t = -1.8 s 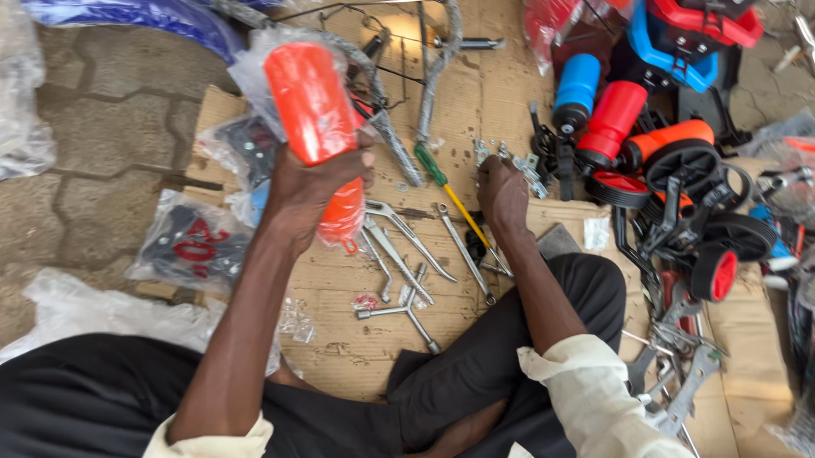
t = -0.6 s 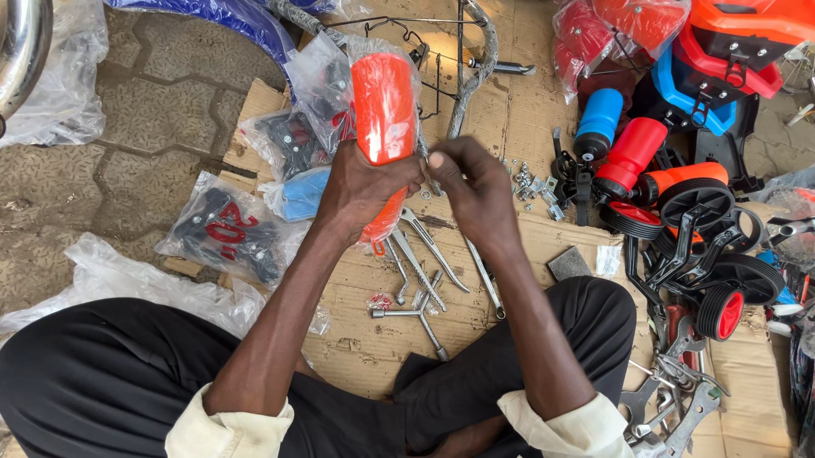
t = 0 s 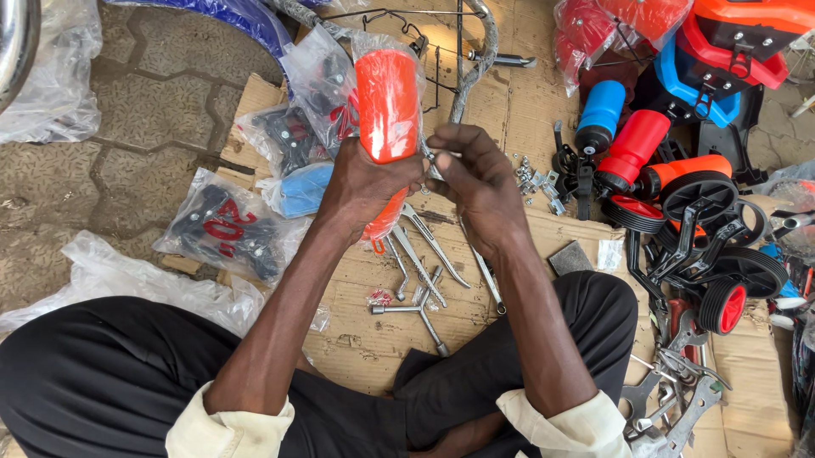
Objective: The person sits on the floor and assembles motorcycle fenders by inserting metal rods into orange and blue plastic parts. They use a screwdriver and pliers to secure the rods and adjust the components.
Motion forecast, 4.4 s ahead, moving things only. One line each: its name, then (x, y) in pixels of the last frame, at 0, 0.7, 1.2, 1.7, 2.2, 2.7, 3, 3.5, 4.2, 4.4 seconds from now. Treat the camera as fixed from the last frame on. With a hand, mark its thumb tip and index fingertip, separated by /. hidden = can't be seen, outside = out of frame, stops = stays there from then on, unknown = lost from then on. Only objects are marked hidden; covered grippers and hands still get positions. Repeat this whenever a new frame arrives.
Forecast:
orange plastic fender in clear wrap: (387, 131) (388, 133) (382, 132) (389, 134) (399, 138) (405, 138) (414, 133) (379, 208) (378, 240) (377, 245)
small silver screw: (430, 160) (427, 162) (428, 156) (429, 149) (412, 133) (414, 135) hidden hidden hidden hidden
left hand: (420, 170)/(419, 170) (420, 168)/(418, 166) (413, 168)/(411, 161) (419, 176)/(416, 175) (428, 174)/(419, 179) (427, 178)/(415, 182) (429, 178)/(368, 98) (376, 155)/(384, 161) (409, 184)/(409, 180) (409, 187)/(406, 195)
right hand: (437, 160)/(433, 145) (433, 161)/(426, 151) (423, 252)/(422, 247) (440, 149)/(433, 148) (421, 139)/(419, 127) (414, 133)/(429, 132) (426, 129)/(433, 120) (399, 134)/(422, 95) (411, 183)/(404, 164) (416, 190)/(412, 174)

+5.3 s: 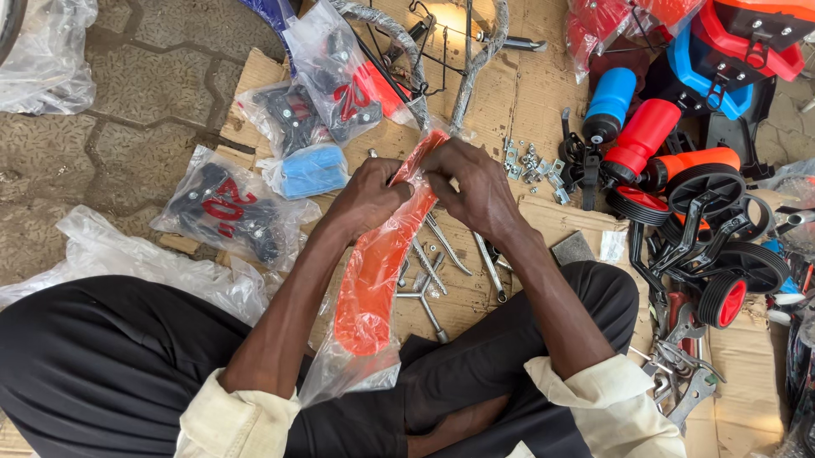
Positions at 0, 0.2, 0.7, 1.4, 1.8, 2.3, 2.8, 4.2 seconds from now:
orange plastic fender in clear wrap: (385, 239) (383, 240) (384, 206) (388, 207) (384, 208) (363, 211) (359, 227) (362, 186)
black wire fender stay: (415, 8) (415, 8) outside (467, 19) (549, 61) (541, 106) (597, 73) (364, 130)
black wire fender stay: hidden hidden hidden hidden (446, 79) (469, 103) (473, 195) (455, 264)
left hand: (407, 186)/(410, 186) (405, 188)/(402, 194) (382, 171)/(390, 171) (385, 169)/(391, 172) (380, 174)/(391, 172) (355, 158)/(362, 163) (374, 189)/(383, 180) (356, 134)/(350, 162)
right hand: (433, 178)/(429, 168) (419, 182)/(418, 172) (452, 61)/(451, 72) (519, 54)/(506, 59) (594, 81)/(582, 66) (530, 131)/(534, 135) (670, 39)/(641, 45) (468, 149)/(464, 143)

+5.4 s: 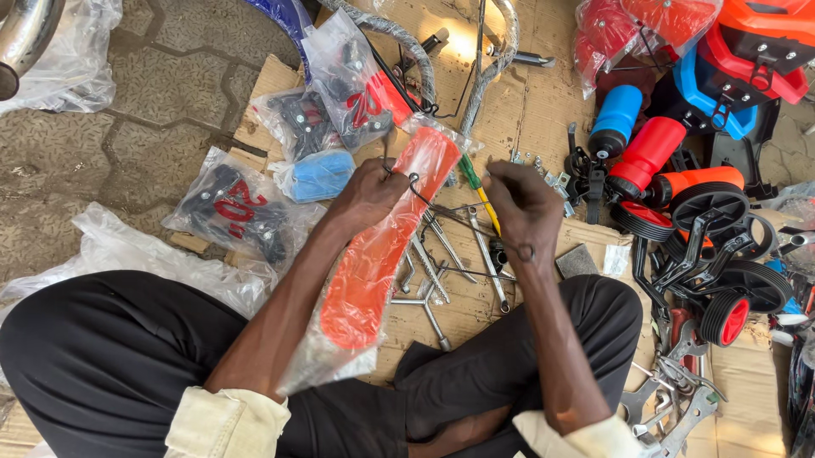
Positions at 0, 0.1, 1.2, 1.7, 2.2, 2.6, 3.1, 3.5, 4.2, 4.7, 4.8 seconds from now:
orange plastic fender in clear wrap: (382, 238) (383, 237) (378, 240) (375, 241) (372, 245) (373, 241) (371, 240) (375, 239) (351, 180) (364, 191) (367, 203)
black wire fender stay: (414, 178) (414, 178) (415, 177) (412, 178) (412, 183) (407, 178) (404, 175) (409, 174) (344, 124) (365, 130) (378, 142)
small silver combination wrench: (434, 280) (434, 280) (434, 280) (434, 280) (434, 280) (434, 280) (434, 280) (434, 280) (434, 280) (438, 241) (439, 233)
small silver nut: hidden (465, 166) (415, 177) (412, 177) hidden hidden hidden (410, 173) (344, 121) (365, 127) (378, 141)
left hand: (401, 179)/(386, 195) (402, 178)/(391, 191) (406, 174)/(408, 174) (403, 176)/(407, 178) (405, 183)/(410, 184) (400, 179)/(395, 191) (395, 179)/(401, 181) (395, 175)/(401, 182) (338, 131)/(346, 127) (359, 140)/(356, 151) (371, 149)/(375, 155)
right hand: (488, 184)/(488, 172) (472, 179)/(471, 168) (419, 196)/(422, 181) (419, 196)/(416, 177) (419, 190)/(416, 177) (414, 184)/(415, 173) (410, 183)/(412, 171) (414, 178)/(413, 163) (427, 302)/(430, 293) (430, 272)/(433, 256) (429, 273)/(429, 259)

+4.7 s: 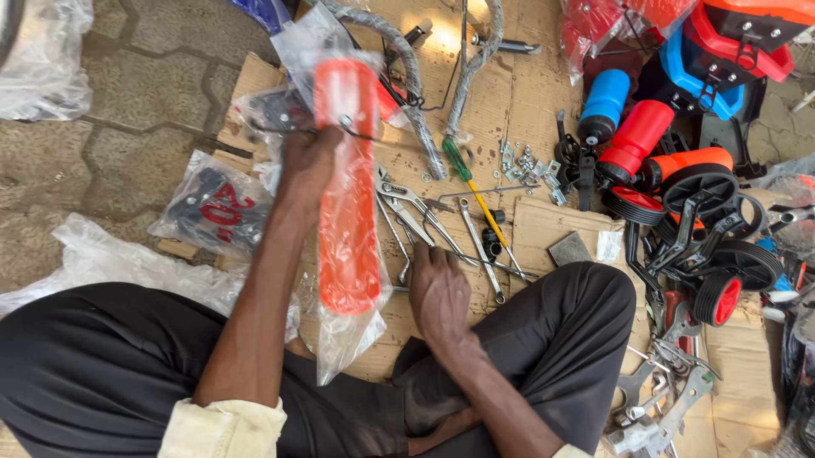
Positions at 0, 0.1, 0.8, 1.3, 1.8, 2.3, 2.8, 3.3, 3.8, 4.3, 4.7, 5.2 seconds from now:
orange plastic fender in clear wrap: (348, 187) (352, 199) (362, 222) (358, 229) (361, 219) (362, 220) (365, 219) (362, 226) (361, 222) (363, 221) stops
black wire fender stay: (345, 123) (360, 136) (382, 165) (380, 164) (383, 160) (381, 159) (383, 163) stops
black wire fender stay: (474, 261) (474, 261) (474, 261) (474, 261) (474, 261) (474, 261) (474, 261) (474, 261) (474, 261) (474, 261) (474, 261) (451, 244)
small silver combination wrench: (425, 237) (425, 229) (426, 164) (375, 147) (405, 166) (398, 151) (411, 165) (376, 143) (379, 140) (394, 143) (407, 167) (418, 171)
small silver nut: (345, 121) (360, 134) (382, 164) (380, 163) (383, 159) (382, 157) (383, 162) stops
left hand: (339, 134)/(338, 145) (353, 144)/(357, 150) (369, 170)/(366, 163) (372, 170)/(373, 175) (369, 170)/(373, 175) (369, 165)/(371, 165) (370, 170)/(369, 174) (370, 166)/(369, 166) (370, 163)/(378, 160) (374, 163)/(375, 155) (375, 166)/(368, 159) (375, 168)/(376, 166)
right hand: (419, 266)/(421, 250) (419, 267)/(417, 253) (452, 163)/(449, 153) (385, 123)/(389, 129) (426, 164)/(422, 158) (422, 134)/(422, 133) (426, 162)/(426, 161) (383, 120)/(369, 112) (392, 129)/(396, 120) (419, 122)/(416, 121) (422, 165)/(432, 168) (433, 167)/(440, 168)

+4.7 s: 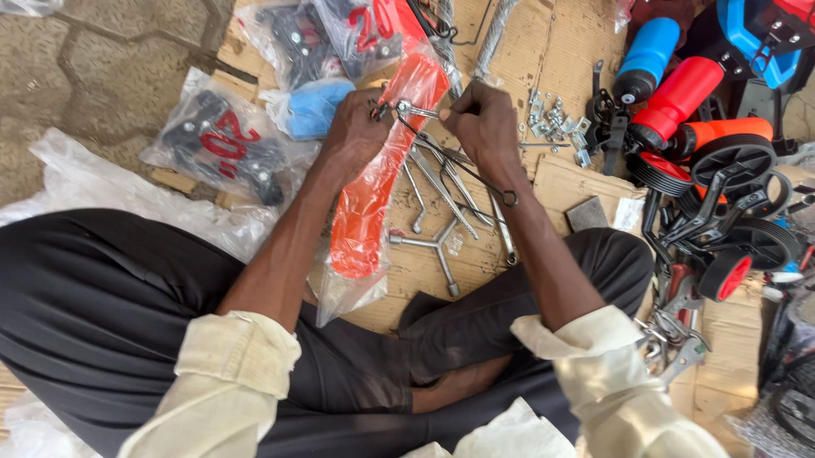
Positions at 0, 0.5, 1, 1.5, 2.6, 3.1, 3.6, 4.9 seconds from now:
orange plastic fender in clear wrap: (378, 172) (381, 168) (385, 165) (389, 171) (385, 187) (379, 186) (490, 74) outside
black wire fender stay: (402, 108) (404, 110) (412, 103) (417, 111) (431, 121) (441, 124) (460, 82) (325, 19)
black wire fender stay: (478, 212) (479, 205) (493, 198) (471, 155) stops
small silver combination wrench: (434, 114) (448, 118) (479, 111) (516, 103) (463, 97) (481, 94) hidden outside
green and yellow screwdriver: (517, 184) (517, 184) (517, 184) (517, 184) (517, 184) (510, 165) (506, 151) (656, 122)
left hand: (393, 111)/(387, 102) (394, 113)/(394, 111) (406, 103)/(414, 100) (416, 120)/(416, 119) (429, 129)/(432, 121) (444, 197)/(437, 117) (485, 121)/(504, 67) (379, 47)/(391, 6)
right hand: (446, 114)/(458, 119) (461, 117)/(469, 119) (466, 128)/(475, 132) (556, 89)/(556, 82) (467, 81)/(481, 60) (475, 86)/(484, 71) (508, 139)/(512, 126) (638, 163)/(626, 124)

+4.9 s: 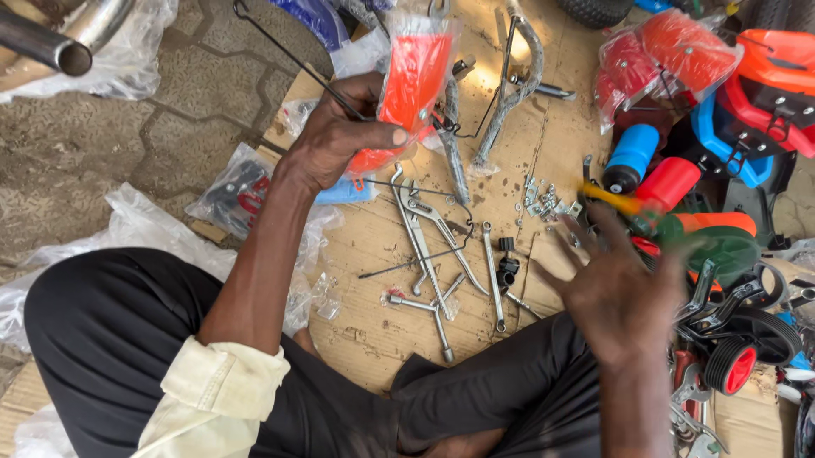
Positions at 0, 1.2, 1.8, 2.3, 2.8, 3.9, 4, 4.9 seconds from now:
orange plastic fender in clear wrap: (405, 102) (401, 94) (397, 97) (394, 95) (397, 98) (381, 112) (379, 117) (379, 134)
black wire fender stay: (363, 121) (359, 114) (355, 118) (353, 117) (354, 119) (319, 111) (319, 117) (325, 131)
small silver combination wrench: (438, 10) (446, 13) (445, 19) (440, 14) (444, 17) (430, 34) (431, 52) (433, 74)
green and yellow screwdriver: (624, 204) (486, 213) (487, 215) (486, 218) (488, 219) (475, 222) (468, 229) (458, 245)
small silver screw: hidden (416, 112) (415, 115) (411, 112) (413, 116) (397, 131) (393, 139) (393, 154)
left hand: (401, 140)/(411, 114) (409, 132)/(407, 109) (411, 132)/(411, 105) (408, 129)/(399, 109) (410, 130)/(404, 105) (359, 77)/(363, 132) (366, 106)/(378, 125) (365, 116)/(381, 146)
right hand: (612, 236)/(604, 205) (515, 291)/(524, 252) (528, 301)/(536, 257) (524, 305)/(532, 261) (520, 306)/(529, 264) (519, 310)/(533, 268) (514, 312)/(529, 276) (503, 332)/(515, 302)

